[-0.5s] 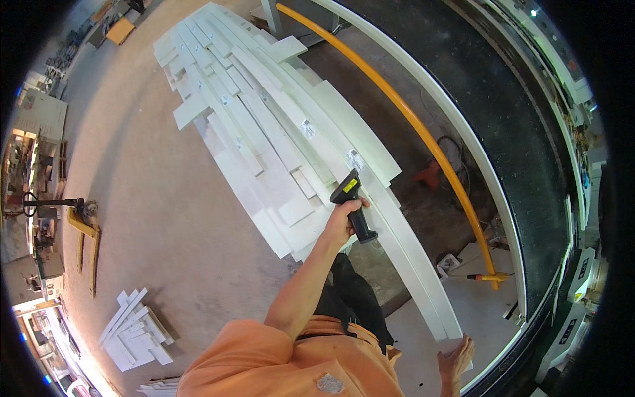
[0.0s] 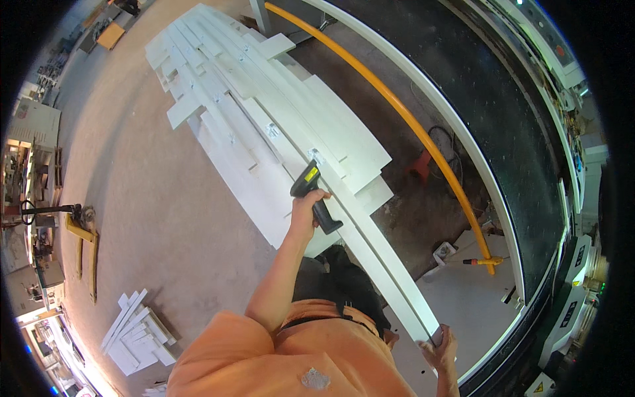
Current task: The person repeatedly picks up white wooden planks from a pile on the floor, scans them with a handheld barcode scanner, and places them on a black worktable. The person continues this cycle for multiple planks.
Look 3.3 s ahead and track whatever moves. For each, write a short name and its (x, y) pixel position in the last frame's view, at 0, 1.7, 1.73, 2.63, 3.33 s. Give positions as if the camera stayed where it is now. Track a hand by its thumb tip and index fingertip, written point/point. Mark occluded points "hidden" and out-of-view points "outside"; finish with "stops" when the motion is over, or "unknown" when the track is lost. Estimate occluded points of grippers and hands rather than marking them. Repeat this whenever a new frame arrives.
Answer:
black handheld barcode scanner: (313, 194) (284, 239) (282, 243) (243, 390) outside
pair of long white wooden planks: (306, 162) (259, 150) (255, 151) (138, 265) (121, 369)
left hand: (320, 191)/(328, 197) (299, 249)/(303, 234) (298, 254)/(301, 237) outside/(257, 383) outside
right hand: (422, 345)/(443, 326) (427, 345)/(447, 331) (428, 343)/(448, 330) (443, 275)/(456, 258) (304, 276)/(297, 248)

